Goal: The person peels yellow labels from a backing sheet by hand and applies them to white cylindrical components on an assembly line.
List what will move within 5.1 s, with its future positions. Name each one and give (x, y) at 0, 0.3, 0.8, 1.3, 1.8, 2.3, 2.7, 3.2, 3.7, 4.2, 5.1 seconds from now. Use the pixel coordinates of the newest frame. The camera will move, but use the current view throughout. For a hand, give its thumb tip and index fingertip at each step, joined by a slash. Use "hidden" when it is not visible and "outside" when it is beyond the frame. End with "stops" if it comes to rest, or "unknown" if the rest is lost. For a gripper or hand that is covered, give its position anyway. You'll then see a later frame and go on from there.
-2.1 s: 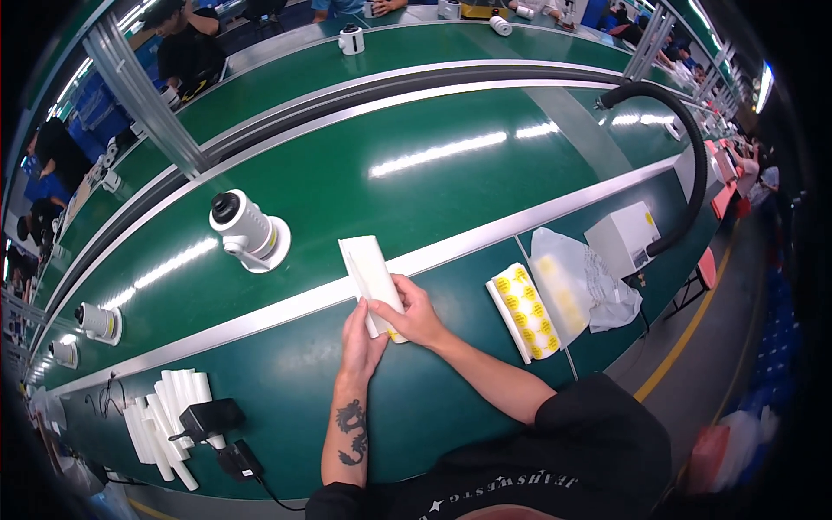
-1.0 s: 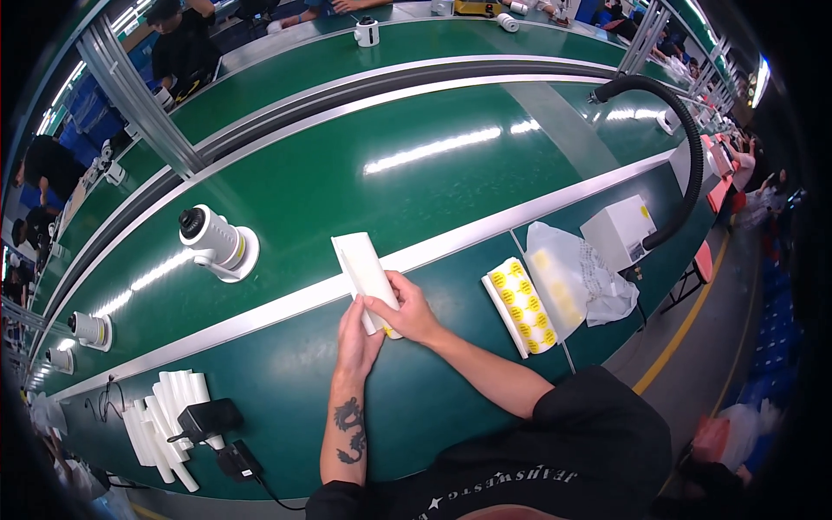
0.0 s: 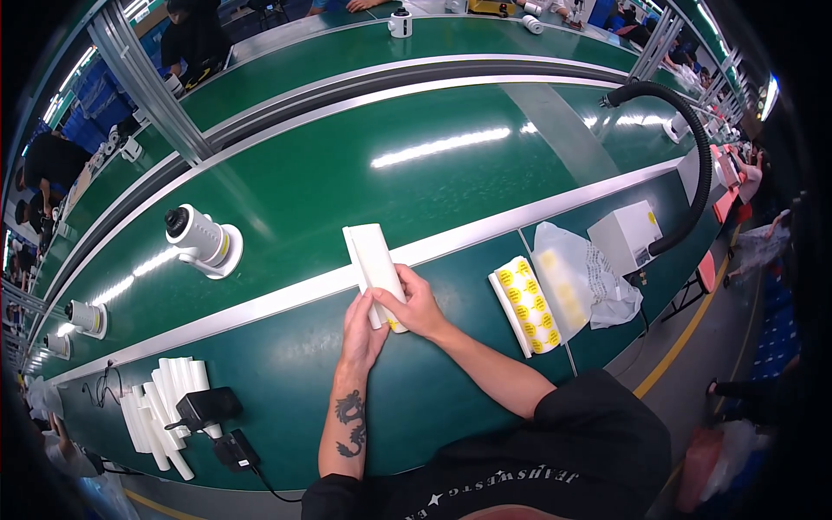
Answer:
curled white backing sheet with yellow labels: (376, 276) (374, 276) (374, 275) (365, 275) (367, 270) (362, 274) (352, 280) (356, 273) (368, 279) (360, 280) (343, 275)
round yellow label: (393, 321) (394, 323) (394, 325) (378, 324) (374, 314) (381, 321) (378, 327) (385, 312) (402, 324) hidden hidden
left hand: (366, 292)/(382, 279) (365, 291)/(379, 280) (364, 290)/(382, 279) (343, 291)/(365, 280) (340, 288)/(359, 276) (345, 290)/(362, 276) (331, 288)/(362, 272) (342, 290)/(361, 274) (358, 289)/(374, 275) (343, 286)/(383, 281) (349, 286)/(346, 272)
right hand: (375, 293)/(378, 269) (372, 294)/(374, 271) (374, 293)/(376, 271) (365, 291)/(363, 272) (382, 270)/(369, 272) (379, 279)/(363, 266) (364, 302)/(366, 267) (381, 279)/(367, 278) (390, 279)/(376, 270) stops

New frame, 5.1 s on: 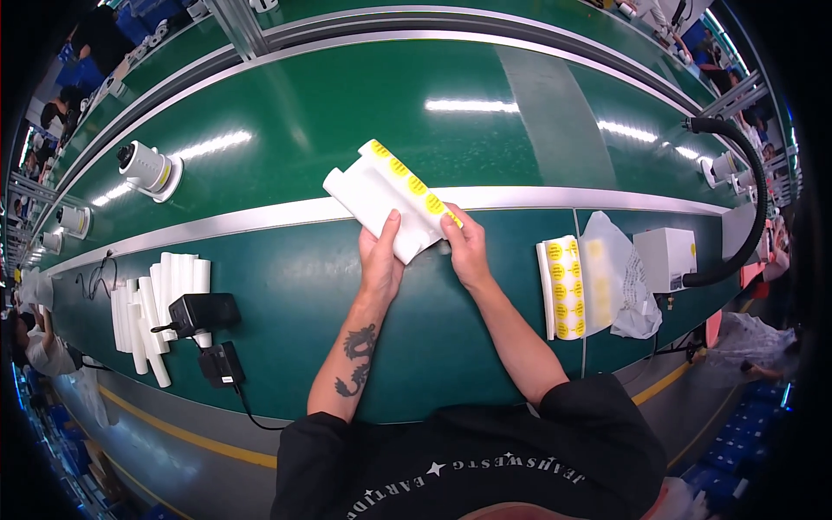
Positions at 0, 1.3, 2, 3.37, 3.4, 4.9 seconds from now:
curled white backing sheet with yellow labels: (391, 200) (391, 206) (381, 218) (361, 216) stops
round yellow label: hidden hidden (426, 241) (399, 240) (402, 238) (407, 239)
left hand: (395, 213)/(393, 198) (373, 209)/(383, 191) (363, 210)/(382, 194) (345, 208)/(367, 193) stops
right hand: (441, 218)/(430, 206) (421, 235)/(437, 213) (411, 248)/(423, 213) (405, 238)/(405, 228) stops

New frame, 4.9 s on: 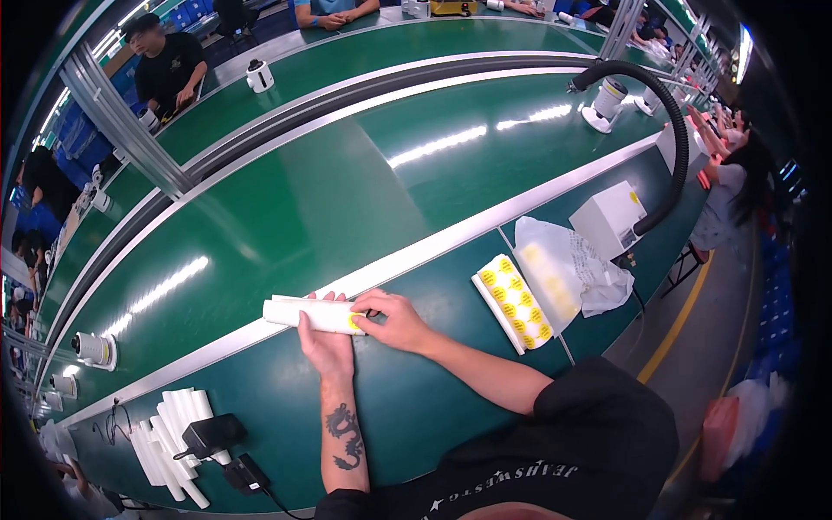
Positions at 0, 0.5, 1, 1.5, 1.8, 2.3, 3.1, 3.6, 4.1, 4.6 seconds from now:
left hand: (296, 314)/(312, 294) (295, 314)/(310, 295) (294, 316)/(308, 296) (301, 312)/(317, 293) (301, 312)/(318, 292) (300, 311)/(318, 291) (298, 307)/(314, 289) (300, 309)/(315, 290) (299, 310)/(314, 290) (312, 308)/(322, 296)
right hand: (357, 321)/(353, 310) (354, 322)/(354, 313) (352, 324)/(351, 315) (358, 319)/(356, 310) (358, 318)/(356, 310) (358, 318)/(356, 309) (571, 452)/(620, 436) (570, 456)/(594, 468) (568, 449)/(564, 422) (351, 320)/(346, 300)

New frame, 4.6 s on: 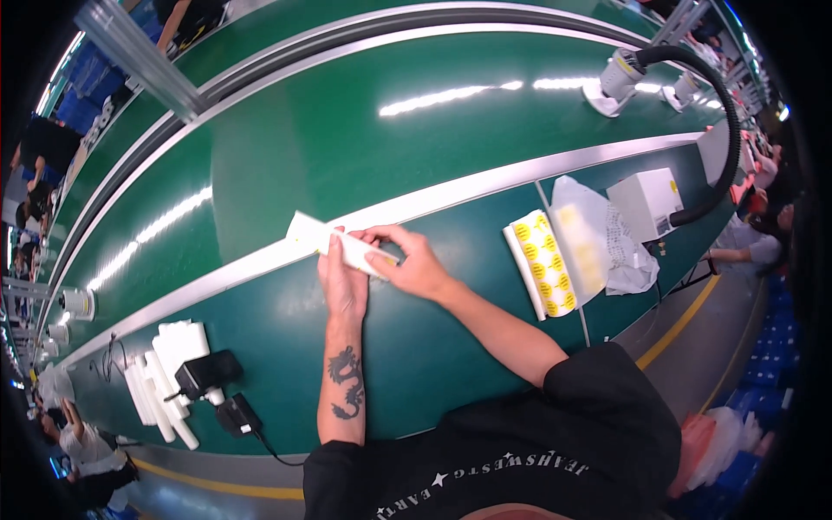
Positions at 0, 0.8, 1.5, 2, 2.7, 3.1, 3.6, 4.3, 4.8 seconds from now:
curled white backing sheet with yellow labels: (343, 246) (341, 244) (357, 232) (355, 236) (342, 244) (343, 243) (348, 234) (347, 228) (350, 225)
white cylindrical component with black ridged top: (615, 81) (615, 81) (615, 81) (615, 81) (615, 81) (575, 77) (563, 79) (414, 357) (401, 362)
round yellow label: (390, 261) hidden hidden hidden (383, 263) (384, 266) (390, 259) (397, 251) (412, 275)
left hand: (330, 237)/(342, 226) (337, 236)/(340, 223) (350, 227)/(356, 214) (351, 233)/(355, 219) (338, 234)/(343, 222) (340, 229)/(345, 216) (324, 232)/(346, 211) (309, 221)/(365, 206) (315, 227)/(393, 215)
right hand: (371, 255)/(368, 233) (371, 252)/(368, 231) (384, 239)/(382, 223) (384, 244)/(380, 225) (392, 224)/(390, 210) (564, 94)/(577, 93) (555, 98)/(564, 101) (444, 368)/(448, 348) (426, 276)/(423, 252)

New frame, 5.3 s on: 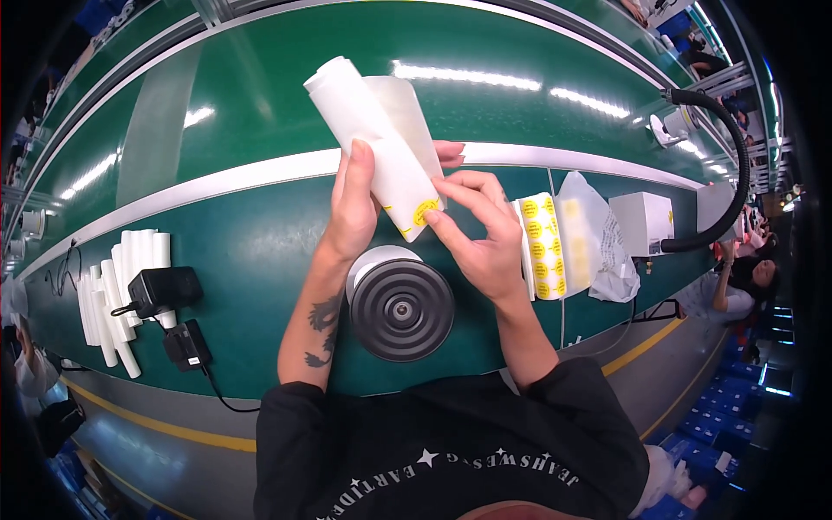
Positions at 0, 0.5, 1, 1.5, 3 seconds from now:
curled white backing sheet with yellow labels: (380, 146) (396, 146) (417, 138) (413, 112) (339, 240)
round yellow label: (426, 212) (434, 208) (432, 217) (442, 203) (414, 305)
left hand: (346, 136)/(426, 128) (390, 143)/(409, 112) (435, 147)/(416, 124) (439, 139)/(404, 119) (405, 367)/(403, 317)
right hand: (432, 216)/(439, 187) (440, 210)/(453, 191) (453, 208)/(455, 196) (464, 202)/(466, 200) (436, 295)/(444, 289)

